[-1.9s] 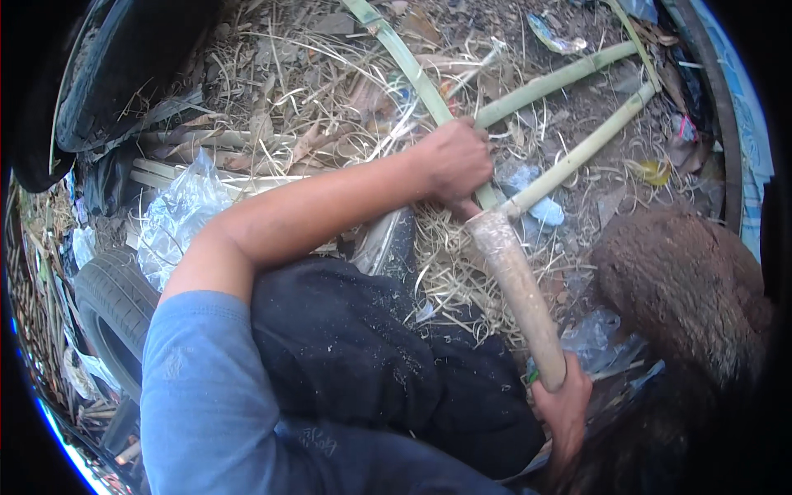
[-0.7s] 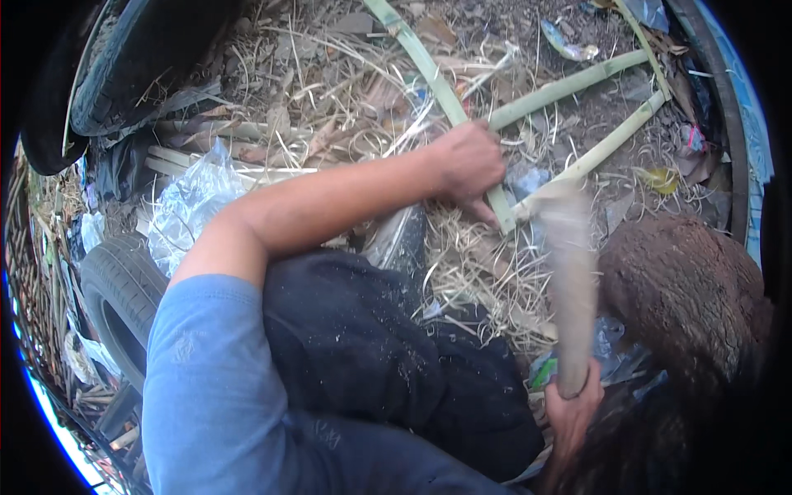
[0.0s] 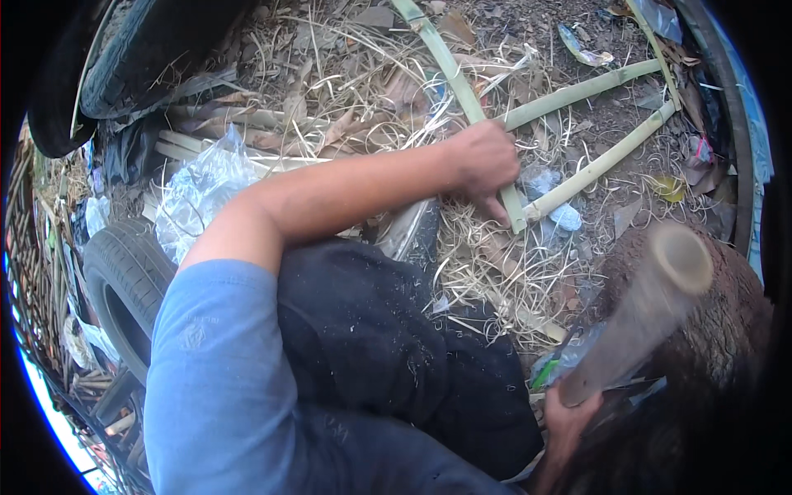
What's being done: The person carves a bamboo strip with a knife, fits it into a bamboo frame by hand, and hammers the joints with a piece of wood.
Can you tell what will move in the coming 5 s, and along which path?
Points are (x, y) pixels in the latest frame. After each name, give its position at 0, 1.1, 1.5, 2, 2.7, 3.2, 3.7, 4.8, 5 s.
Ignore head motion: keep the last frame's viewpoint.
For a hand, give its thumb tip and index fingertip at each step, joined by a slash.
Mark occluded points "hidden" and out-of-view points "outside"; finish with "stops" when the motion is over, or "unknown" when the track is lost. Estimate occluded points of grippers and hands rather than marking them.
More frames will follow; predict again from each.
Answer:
thick wooden stick: (636, 319) (658, 292) (539, 307) (548, 313) (551, 311) (544, 309) (619, 323) (584, 305) (608, 314)
left hand: (494, 229)/(478, 177) (496, 226)/(480, 175) (493, 224)/(477, 176) (499, 237)/(481, 184) (497, 227)/(482, 179) (496, 225)/(481, 173) (472, 216)/(506, 172) (506, 165)/(512, 156) (509, 165)/(518, 152)
right hand: (549, 383)/(571, 362) (555, 397)/(588, 380) (544, 398)/(567, 374) (543, 404)/(567, 382) (548, 401)/(580, 376) (537, 404)/(560, 378) (546, 409)/(583, 386) (542, 404)/(574, 379) (542, 409)/(575, 387)

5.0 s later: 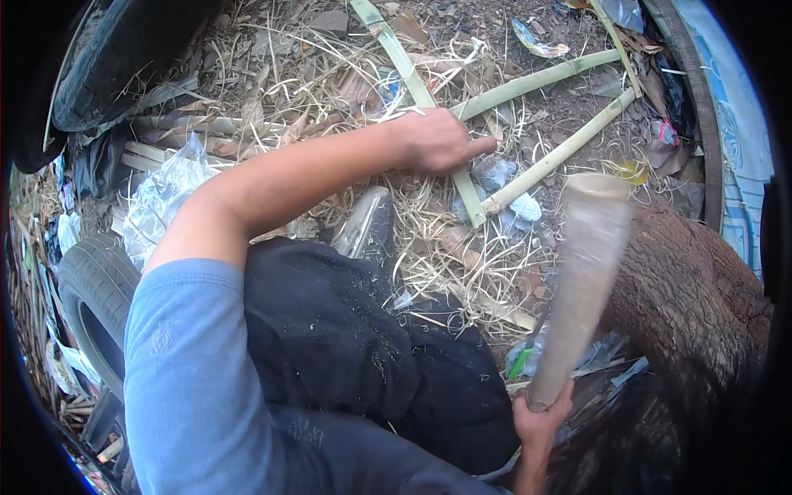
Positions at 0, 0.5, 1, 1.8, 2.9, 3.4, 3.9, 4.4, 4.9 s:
thick wooden stick: (579, 295) (491, 300) (504, 287) (503, 297) (529, 297) (600, 292) (509, 291) (529, 289) (611, 299)
left hand: (465, 154)/(473, 141) (469, 152)/(461, 147) (470, 153)/(463, 143) (473, 159)/(468, 149) (482, 162)/(465, 156) (473, 153)/(465, 146) (477, 158)/(466, 150) (477, 144)/(466, 139) (470, 155)/(471, 147)
right hand: (522, 394)/(552, 369) (511, 387)/(532, 361) (514, 377)/(536, 353) (515, 380)/(536, 356) (527, 388)/(548, 362) (527, 377)/(554, 354) (516, 380)/(530, 359) (517, 375)/(535, 353) (529, 391)/(556, 369)

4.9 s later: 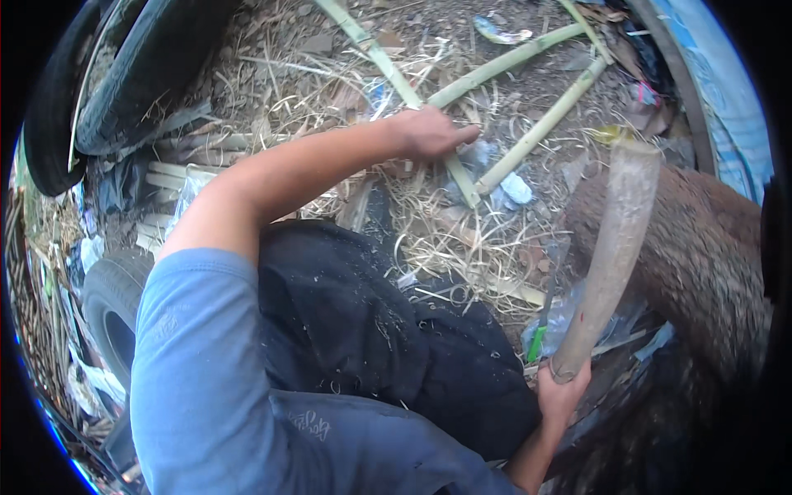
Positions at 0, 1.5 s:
thick wooden stick: (614, 260) (533, 231)
left hand: (456, 143)/(455, 136) (453, 124)/(423, 135)
right hand: (544, 365)/(569, 340) (533, 334)/(551, 312)

